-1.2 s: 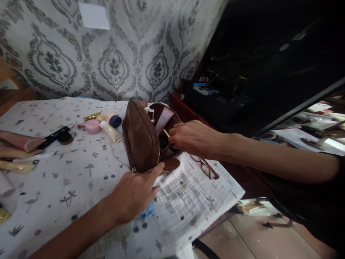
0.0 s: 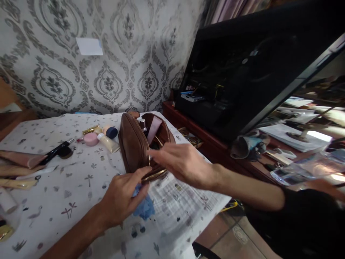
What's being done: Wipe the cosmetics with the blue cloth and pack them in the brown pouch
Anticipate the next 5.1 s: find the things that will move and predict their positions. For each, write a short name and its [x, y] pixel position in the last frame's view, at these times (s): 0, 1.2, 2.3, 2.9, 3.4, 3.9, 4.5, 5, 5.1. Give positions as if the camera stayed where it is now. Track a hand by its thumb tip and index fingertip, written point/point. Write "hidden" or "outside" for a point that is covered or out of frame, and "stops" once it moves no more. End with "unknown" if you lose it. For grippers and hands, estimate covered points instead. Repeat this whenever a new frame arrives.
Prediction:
blue cloth: [144, 205] [94, 187] [83, 145] [82, 161] [88, 163] [82, 161] [79, 170] [82, 148] [83, 149]
left hand: [147, 181]/[153, 169] [93, 173]/[96, 172] [85, 135]/[90, 128] [86, 148]/[95, 144] [85, 164]/[90, 159] [80, 166]/[82, 164] [84, 165]/[81, 171] [83, 141]/[82, 138] [86, 140]/[85, 137]
right hand: [156, 160]/[147, 156] [96, 181]/[94, 170] [93, 191]/[84, 190] [94, 192]/[84, 192] [93, 191]/[84, 192] [92, 191]/[86, 191] [91, 192]/[86, 192] stops

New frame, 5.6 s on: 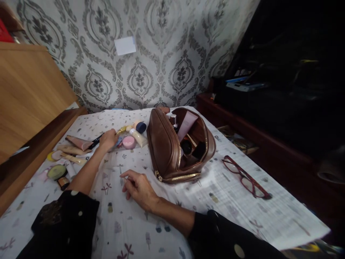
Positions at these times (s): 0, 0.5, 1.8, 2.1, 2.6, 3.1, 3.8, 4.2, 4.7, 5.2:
blue cloth: [118, 142] [113, 176] [121, 176] [121, 174] [118, 176] [114, 178] [118, 178] [119, 177] [120, 172] [128, 178]
shiny gold bottle: [122, 130] [124, 168] [134, 165] [128, 166] [132, 171] [126, 172] [130, 165] [132, 166] [173, 151] [196, 140]
left hand: [118, 134]/[116, 136] [123, 161]/[121, 165] [127, 159]/[127, 165] [123, 159]/[129, 156] [124, 161]/[127, 162] [124, 161]/[125, 164] [121, 169]/[128, 162] [127, 167]/[129, 166] [126, 163]/[128, 159] [135, 170]/[136, 170]
right hand: [124, 181]/[116, 179] [128, 179]/[126, 165] [125, 172]/[128, 171] [122, 176]/[126, 176] [122, 176]/[131, 175] [123, 174]/[126, 176] [124, 175]/[128, 167] [127, 180]/[130, 163] [167, 165]/[174, 150] [192, 142]/[190, 139]

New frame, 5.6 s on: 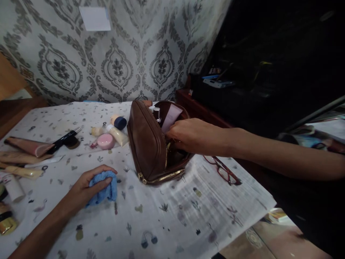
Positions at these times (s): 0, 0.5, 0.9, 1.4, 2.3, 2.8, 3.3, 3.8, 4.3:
blue cloth: [103, 187] [103, 188] [104, 188] [105, 188] [105, 188] [105, 187] [106, 188] [105, 182] [105, 177]
right hand: [177, 140]/[174, 144] [174, 142]/[165, 144] [172, 138]/[173, 143] [175, 173]/[164, 164] [176, 184]/[165, 170] [161, 212]/[153, 196] [133, 235]/[117, 215] [103, 168]/[112, 154] [95, 186]/[105, 160]

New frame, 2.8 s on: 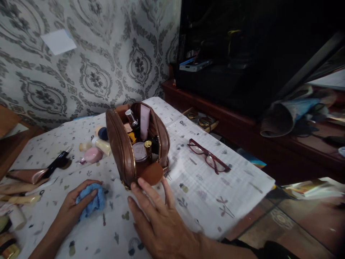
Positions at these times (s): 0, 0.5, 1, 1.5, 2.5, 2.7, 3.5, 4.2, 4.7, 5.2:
blue cloth: [91, 201] [89, 202] [89, 196] [89, 191] [78, 186] [37, 182] [62, 181] outside outside [8, 210]
slim beige tube: [24, 199] [24, 199] [24, 199] [24, 199] [24, 199] [24, 199] [24, 199] [24, 199] [24, 199] [55, 197]
small jar with yellow cap: outside outside outside outside outside outside outside outside [6, 192] [25, 192]
metallic pink tube: [28, 175] [28, 175] [28, 175] [28, 175] [28, 175] [19, 177] [38, 167] stops
tan tube: [19, 188] [19, 188] [19, 188] [19, 188] [19, 188] [6, 193] [36, 179] stops
left hand: [99, 189]/[100, 185] [97, 189]/[100, 186] [89, 188]/[98, 181] [91, 186]/[97, 188] [80, 182]/[86, 178] [35, 186]/[41, 179] [58, 186]/[64, 179] outside outside [4, 201]/[15, 190]
right hand: [138, 217]/[128, 203] [115, 244]/[97, 227] [85, 184]/[98, 167] [73, 203]/[90, 174] [76, 198]/[86, 179] [76, 200]/[85, 183] [74, 203]/[83, 188] [75, 203]/[82, 191] [76, 201]/[82, 194] [76, 203]/[82, 195]

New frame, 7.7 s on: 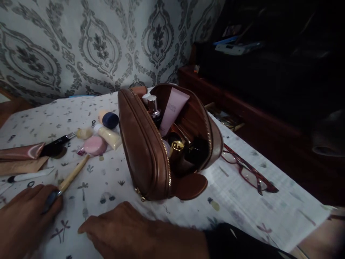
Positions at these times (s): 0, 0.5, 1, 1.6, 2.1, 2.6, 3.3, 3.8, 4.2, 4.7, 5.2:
blue cloth: [45, 198] [48, 193] outside outside outside outside [28, 228] [56, 167] [44, 169] [46, 175] [47, 190]
foundation bottle with black and gold cap: outside outside outside outside outside outside [34, 185] hidden hidden hidden [56, 174]
slim beige tube: [68, 168] [66, 155] [77, 157] stops
small jar with yellow cap: hidden hidden [1, 222] [1, 222] [1, 222] [1, 222] [64, 179] [63, 137] [68, 135] stops
round green compact: outside outside hidden hidden [2, 185] outside stops
right hand: [91, 244]/[80, 238] [92, 233]/[78, 230] [93, 229]/[77, 233] [87, 233]/[78, 234] [85, 233]/[76, 235] [85, 235]/[76, 237] [88, 233]/[74, 240] [91, 230]/[74, 240] [92, 230]/[74, 239] [92, 228]/[76, 233] [93, 226]/[76, 234]

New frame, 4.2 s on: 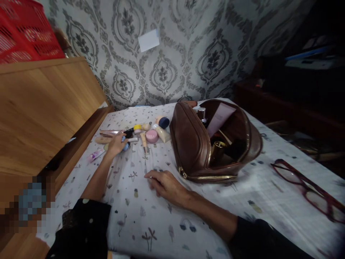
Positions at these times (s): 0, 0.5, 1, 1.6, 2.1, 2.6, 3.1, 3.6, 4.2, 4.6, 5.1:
blue cloth: [125, 144] [127, 147] [128, 154] [143, 162] [140, 169] [136, 167] [143, 167] [147, 172] [144, 172] [145, 174] [141, 166]
foundation bottle with black and gold cap: hidden hidden [132, 148] [151, 169] [151, 165] [150, 163] [152, 163] [158, 164] [157, 162] [157, 173] [151, 167]
left hand: [126, 138]/[127, 135] [129, 142]/[128, 143] [134, 152]/[134, 150] [151, 150]/[152, 148] [146, 152]/[142, 160] [145, 149]/[139, 158] [142, 148]/[147, 154] [152, 156]/[147, 166] [151, 152]/[152, 159] [152, 155]/[154, 161] [144, 152]/[146, 161]
right hand: [153, 181]/[143, 180] [152, 180]/[143, 179] [153, 179]/[143, 179] [151, 169]/[149, 162] [153, 167]/[152, 160] [154, 162]/[154, 162] [153, 164]/[154, 164] [152, 165]/[154, 162] [151, 165]/[152, 161] [148, 167]/[155, 173] [146, 165]/[154, 169]

